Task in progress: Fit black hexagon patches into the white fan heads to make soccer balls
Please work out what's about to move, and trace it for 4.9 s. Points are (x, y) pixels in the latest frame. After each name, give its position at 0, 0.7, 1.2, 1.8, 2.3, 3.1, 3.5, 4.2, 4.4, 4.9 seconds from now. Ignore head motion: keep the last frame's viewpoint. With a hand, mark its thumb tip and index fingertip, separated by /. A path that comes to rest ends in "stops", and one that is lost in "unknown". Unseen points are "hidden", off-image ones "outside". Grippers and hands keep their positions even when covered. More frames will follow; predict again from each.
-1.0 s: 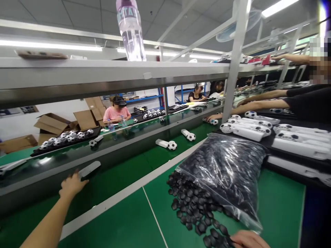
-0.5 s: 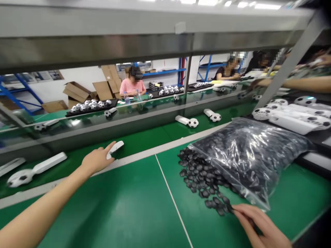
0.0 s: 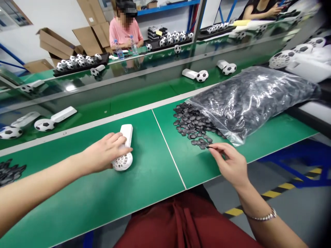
white handheld fan: (124, 147) (162, 161) (163, 160) (164, 159) (165, 158) (156, 154) (157, 155) (156, 154) (157, 154) (162, 147)
black hexagon patch: (208, 147) (191, 160) (178, 163) (178, 165) (179, 164) (167, 160) (166, 162) (167, 162) (165, 164) hidden
black hexagon patch: hidden hidden hidden hidden hidden (189, 155) (180, 162) (178, 160) (178, 163) (167, 167)
left hand: (111, 163)/(131, 151) (181, 172)/(173, 142) (180, 168)/(178, 145) (180, 168)/(179, 147) (179, 168)/(178, 147) (165, 158)/(174, 141) (176, 169)/(174, 145) (177, 163)/(175, 146) (181, 169)/(174, 146) (174, 171)/(177, 149)
right hand: (212, 149)/(209, 148) (194, 162)/(193, 161) (181, 164)/(184, 164) (181, 166)/(181, 159) (183, 162)/(187, 158) (191, 155)/(187, 156) (184, 161)/(179, 162) (177, 160)/(181, 156) (192, 151)/(195, 151) (197, 145)/(198, 144)

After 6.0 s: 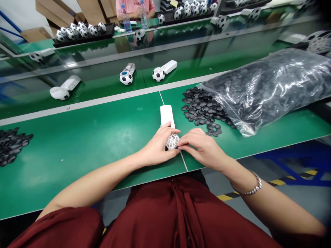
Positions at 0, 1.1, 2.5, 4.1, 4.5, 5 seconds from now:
white handheld fan: (169, 128) (172, 128) (176, 132) (102, 72) (119, 72) (119, 72)
white handheld fan: (65, 88) (65, 88) (65, 88) (65, 88) (147, 44) (158, 109)
black hexagon patch: hidden (208, 132) (176, 145) hidden hidden hidden
left hand: (178, 151)/(181, 134) (175, 153)/(173, 132) (166, 151)/(174, 133) (113, 83)/(112, 79) (146, 84)/(149, 74) (157, 132)/(160, 121)
right hand: (181, 146)/(178, 148) (209, 132)/(209, 132) (177, 145)/(177, 145) (206, 133)/(204, 129) (206, 132)/(206, 129) (211, 135)/(206, 134)

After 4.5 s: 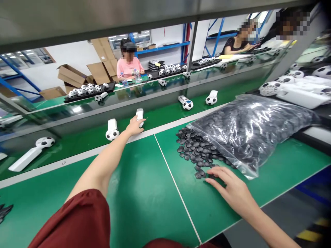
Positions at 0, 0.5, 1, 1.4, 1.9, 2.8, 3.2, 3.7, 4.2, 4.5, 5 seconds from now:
white handheld fan: (139, 118) (156, 169) (170, 205) (172, 207) (168, 207) (165, 204) (162, 205) (158, 204) (156, 200) (155, 193) (156, 194)
black hexagon patch: hidden (211, 179) (209, 183) (193, 197) (181, 199) (175, 197) (172, 197) (168, 197) stops
black hexagon patch: hidden hidden hidden hidden hidden (201, 173) (198, 183) (190, 193) (188, 196) (182, 197) (180, 198)
left hand: (142, 129)/(144, 119) (156, 186)/(159, 170) (167, 197)/(164, 182) (184, 209)/(176, 173) (185, 202)/(178, 173) (167, 196)/(177, 174) (164, 194)/(175, 173) (159, 192)/(174, 175) (171, 203)/(176, 175) (182, 210)/(176, 175) (182, 203)/(175, 175)
right hand: (208, 177)/(207, 173) (214, 181)/(209, 178) (213, 183)/(209, 182) (198, 200)/(193, 201) (186, 197)/(185, 184) (202, 174)/(205, 175) (197, 188)/(195, 181) (194, 193)/(187, 191) (191, 197)/(184, 196) (185, 199)/(181, 197) (183, 198)/(182, 200)

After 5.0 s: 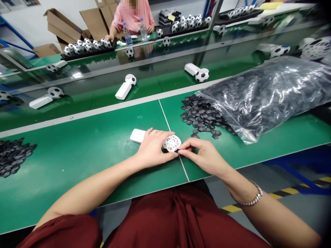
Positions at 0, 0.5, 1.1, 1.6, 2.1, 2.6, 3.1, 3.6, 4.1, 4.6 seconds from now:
white handheld fan: (156, 141) (157, 141) (160, 136) (161, 135) (160, 136) (160, 136) (160, 135) (163, 135) (164, 137) (167, 139)
black hexagon patch: (177, 151) (177, 151) (173, 153) (168, 152) (167, 152) (162, 154) hidden hidden hidden hidden
black hexagon patch: hidden hidden hidden (198, 135) (194, 141) (180, 149) (171, 151) (170, 153) (167, 154) (154, 154)
black hexagon patch: hidden hidden hidden hidden hidden hidden hidden hidden (194, 139) (186, 144)
left hand: (178, 155)/(175, 135) (177, 154)/(175, 136) (175, 159)/(180, 139) (173, 158)/(177, 137) (172, 158)/(176, 137) (166, 160)/(176, 140) (174, 155)/(177, 146) (169, 157)/(175, 143) (170, 160)/(170, 140) (158, 161)/(166, 140)
right hand: (180, 151)/(179, 152) (179, 150)/(183, 151) (198, 137)/(199, 135) (202, 138)/(197, 137) (197, 143)/(192, 140) (185, 149)/(180, 150) (172, 151)/(173, 152) (191, 135)/(193, 135) (194, 141)/(193, 140) (187, 143)/(187, 145)

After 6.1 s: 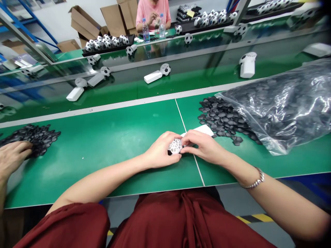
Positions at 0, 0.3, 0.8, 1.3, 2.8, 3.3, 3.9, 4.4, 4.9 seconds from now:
white handheld fan: (189, 139) (189, 139) (189, 139) (188, 138) (179, 123) (266, 66) stops
white handheld fan: (77, 90) (77, 90) (77, 90) (77, 90) (77, 90) (77, 90) (153, 76) (188, 138) (197, 144)
black hexagon patch: hidden hidden hidden hidden hidden hidden (237, 138) (236, 140) (232, 142)
left hand: (180, 156)/(184, 139) (184, 158)/(184, 140) (185, 157)/(183, 139) (184, 157)/(182, 138) (170, 135)/(171, 123) (145, 75)/(143, 76) (140, 95)/(134, 89) (166, 150)/(168, 135) (185, 146)/(191, 126)
right hand: (181, 151)/(184, 147) (181, 151)/(184, 147) (182, 150)/(184, 149) (182, 150)/(180, 149) (200, 147)/(200, 145) (225, 148)/(226, 137) (241, 140)/(237, 139) (239, 143)/(235, 142) (234, 143)/(229, 141)

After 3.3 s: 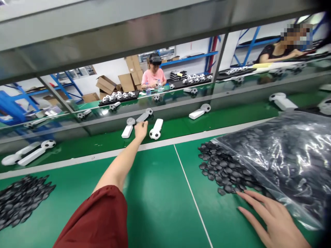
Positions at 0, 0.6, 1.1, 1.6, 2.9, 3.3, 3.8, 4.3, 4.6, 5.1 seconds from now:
white handheld fan: (128, 129) (141, 134) (178, 200) (182, 205) (184, 211) (184, 219) (185, 219) (182, 203) (178, 197) (177, 198)
black hexagon patch: hidden (249, 198) (250, 201) (245, 204) (201, 214) (199, 210) (201, 209) (195, 208) (188, 209) (184, 212)
black hexagon patch: hidden hidden hidden hidden hidden hidden hidden (224, 192) (220, 190) (208, 215)
left hand: (147, 123)/(145, 124) (141, 142)/(136, 136) (168, 215)/(170, 191) (190, 209)/(194, 182) (203, 218)/(194, 184) (203, 216)/(194, 185) (206, 215)/(195, 187) (190, 209)/(194, 182) (179, 201)/(197, 183) (194, 223)/(196, 186)
right hand: (241, 212)/(238, 192) (255, 203)/(251, 200) (255, 206)/(250, 202) (248, 206)/(242, 202) (207, 217)/(204, 216) (204, 211)/(202, 196) (204, 208)/(199, 189) (229, 192)/(227, 192) (221, 192)/(218, 189) (211, 214)/(210, 214)

